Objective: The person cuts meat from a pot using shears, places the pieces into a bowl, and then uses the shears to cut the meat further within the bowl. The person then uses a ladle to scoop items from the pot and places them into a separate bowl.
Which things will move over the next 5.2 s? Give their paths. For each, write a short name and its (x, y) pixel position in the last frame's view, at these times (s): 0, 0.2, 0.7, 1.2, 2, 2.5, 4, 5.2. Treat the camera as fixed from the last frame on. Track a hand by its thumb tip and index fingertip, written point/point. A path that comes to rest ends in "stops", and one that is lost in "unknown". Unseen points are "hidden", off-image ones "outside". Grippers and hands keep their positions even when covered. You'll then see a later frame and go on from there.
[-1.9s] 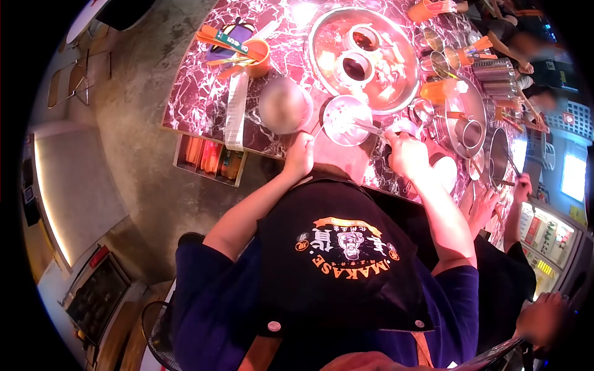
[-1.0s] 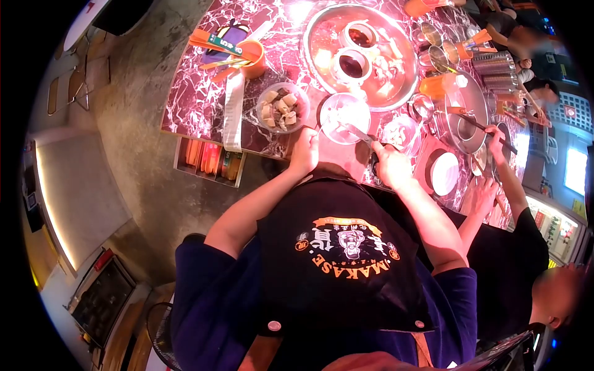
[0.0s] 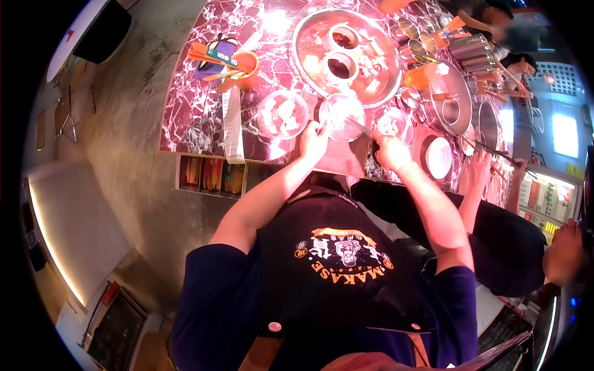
black-handled kitchen shears: (368, 133) (368, 154) (375, 266) (379, 318) (449, 277) (500, 205) (511, 175) (502, 175)
small steel bowl: (342, 118) (343, 118) (370, 235) (408, 295) (491, 206) (493, 187) stops
left hand: (327, 129)/(321, 131) (327, 129)/(322, 132) (359, 225)/(351, 224) (406, 284)/(403, 283) (488, 204)/(485, 203) (490, 182)/(485, 180) (503, 166)/(500, 165) (496, 166)/(495, 166)
right hand: (381, 150)/(374, 137) (375, 175)/(379, 159) (366, 284)/(377, 274) (364, 322)/(374, 322) (447, 278)/(451, 279) (497, 210)/(499, 207) (512, 182)/(511, 176) (500, 185)/(503, 178)

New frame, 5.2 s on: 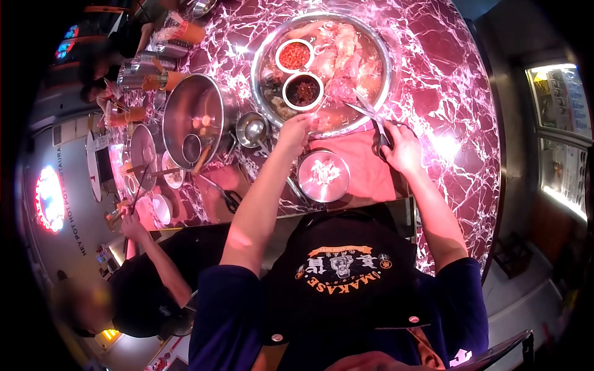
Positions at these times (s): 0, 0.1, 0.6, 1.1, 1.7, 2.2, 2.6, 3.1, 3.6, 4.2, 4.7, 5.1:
black-handled kitchen shears: (376, 118) (376, 118) (379, 117) (377, 114) (383, 118) (381, 119) (379, 119) (379, 120) (388, 144) (341, 204) (328, 217) (340, 206)
thin metal skewers: (318, 109) (316, 110) (329, 120) (333, 109) (334, 105) (332, 105) (332, 104) (326, 104) (313, 143) (305, 207) (299, 204) (294, 204)
cut piece of dark meat: hidden hidden hidden hidden hidden hidden hidden (339, 103) (327, 143) (313, 189) (307, 187) (306, 186)
left hand: (310, 120)/(315, 118) (307, 122)/(311, 120) (321, 134)/(319, 130) (322, 121)/(324, 119) (325, 114)/(330, 113) (324, 116)/(330, 115) (324, 113)/(330, 112) (318, 114)/(322, 113) (304, 148)/(307, 144) (294, 214)/(297, 210) (289, 215)/(293, 209) (283, 215)/(287, 209)
right hand: (386, 147)/(389, 123) (387, 148)/(389, 124) (388, 147)/(390, 122) (386, 143)/(390, 117) (395, 145)/(395, 121) (394, 146)/(392, 123) (391, 149)/(392, 125) (389, 147)/(390, 124) (395, 174)/(396, 150) (356, 232)/(351, 212) (330, 236)/(334, 219) (345, 232)/(346, 212)

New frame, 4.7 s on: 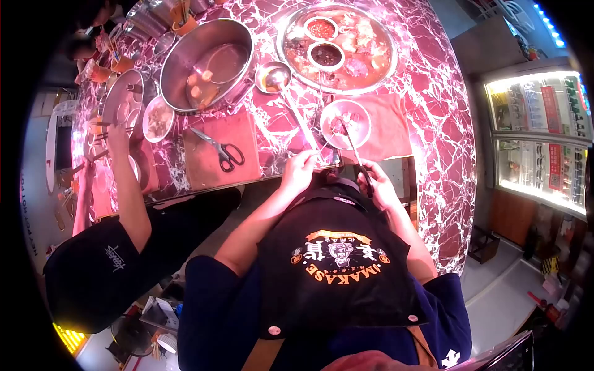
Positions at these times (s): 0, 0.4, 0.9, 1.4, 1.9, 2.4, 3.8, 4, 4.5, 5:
black-handled kitchen shears: (357, 158) (367, 147) (360, 150) (375, 159) (380, 155) (383, 150) (378, 145) (379, 139) (381, 132) (379, 117)
thin metal skewers: (325, 146) (322, 144) (333, 141) (323, 139) (332, 139) (332, 138) (333, 135) (330, 126) (290, 110) (241, 128)
left hand: (314, 157)/(316, 153) (308, 156)/(310, 152) (324, 150)/(325, 151) (317, 147)/(318, 144) (323, 149)/(324, 145) (323, 146)/(324, 143) (318, 138)/(319, 138) (312, 132)/(312, 130) (281, 123)/(281, 122) (245, 143)/(246, 146)
right hand: (360, 175)/(361, 161) (372, 174)/(373, 153) (364, 179)/(368, 156) (381, 186)/(383, 165) (394, 178)/(390, 159) (395, 174)/(391, 156) (397, 171)/(387, 148) (397, 166)/(386, 143) (393, 155)/(391, 135) (359, 139)/(360, 142)

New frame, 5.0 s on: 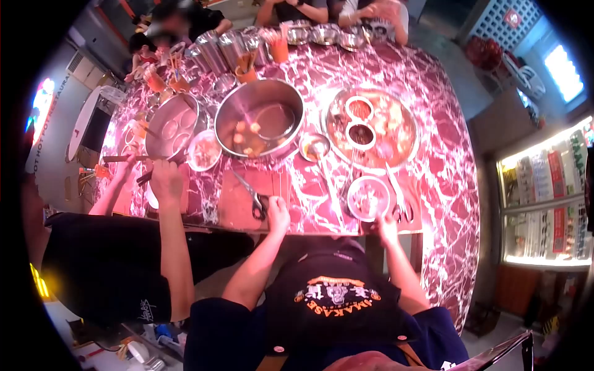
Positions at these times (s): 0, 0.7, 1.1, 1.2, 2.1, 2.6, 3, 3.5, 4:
small steel bowl: (368, 198) (355, 57) (337, 27) (333, 27) (345, 45) (375, 196) stops
green sachet: hidden hidden hidden hidden hidden hidden (395, 315) (401, 308) (381, 320)
left hand: (280, 198)/(280, 201) (290, 195)/(288, 195) (290, 197)/(288, 198) (290, 197)/(288, 198) (289, 198)/(287, 196) (292, 195)/(290, 197) (289, 193)/(287, 194) stops
right hand: (378, 213)/(378, 215) (370, 66)/(370, 68) (347, 30)/(349, 31) (343, 29)/(344, 28) (358, 58)/(358, 59) (386, 225)/(383, 225) (391, 316)/(388, 315) (396, 306)/(392, 310) (376, 322)/(376, 317)

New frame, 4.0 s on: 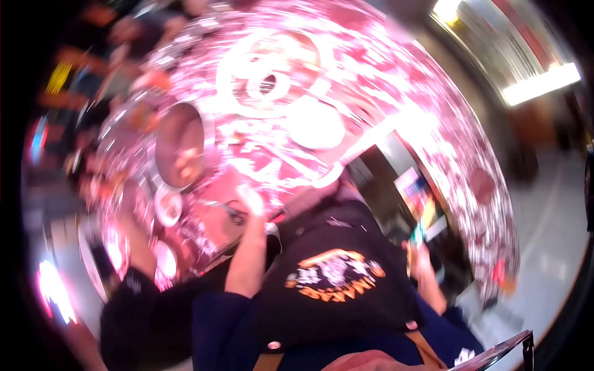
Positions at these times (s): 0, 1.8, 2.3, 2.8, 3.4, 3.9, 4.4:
black-handled kitchen shears: (348, 111) hidden (344, 108) (342, 100) (321, 66) (336, 66) (332, 60)
thin metal skewers: hidden hidden (236, 178) (279, 150) (281, 139) (285, 139) (286, 95)
left hand: (246, 186)/(247, 187) (247, 186)/(247, 186) (248, 187)/(248, 188) (285, 160)/(282, 156) (281, 151)/(280, 148) (288, 152)/(286, 149) (295, 106)/(295, 106)
right hand: (413, 240)/(411, 236) (148, 103)/(146, 98) (358, 123)/(361, 112) (362, 104)/(356, 92) (329, 63)/(322, 62) (357, 55)/(341, 54) (346, 47)/(332, 46)

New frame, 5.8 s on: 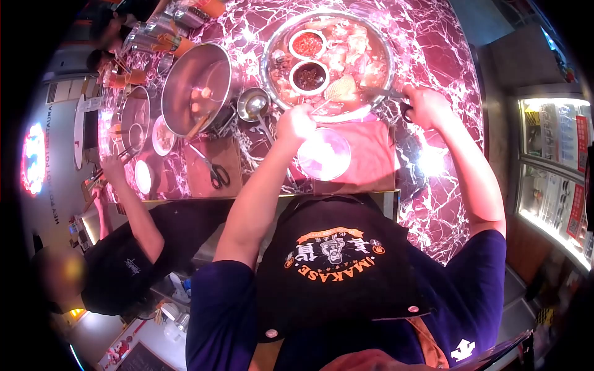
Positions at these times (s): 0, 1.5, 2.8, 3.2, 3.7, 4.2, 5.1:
black-handled kitchen shears: (392, 94) (399, 92) (374, 104) (369, 104) (372, 107) (370, 106) (380, 166)
thin metal skewers: (322, 105) (327, 104) (330, 107) (330, 109) (325, 107) (329, 105) (307, 168)
piece of honeycomb tripe: (342, 89) (347, 93) (341, 93) (340, 94) (336, 92) (340, 89) (323, 156)
left hand: (309, 115)/(311, 109) (308, 116)/(312, 111) (318, 117)/(320, 112) (320, 120)/(323, 115) (316, 118)/(319, 113) (317, 119)/(321, 110) (297, 177)/(298, 172)
right hand: (411, 108)/(404, 90) (422, 110)/(414, 86) (395, 115)/(384, 99) (386, 115)/(378, 99) (393, 121)/(382, 105) (386, 122)/(384, 101) (393, 189)/(393, 166)

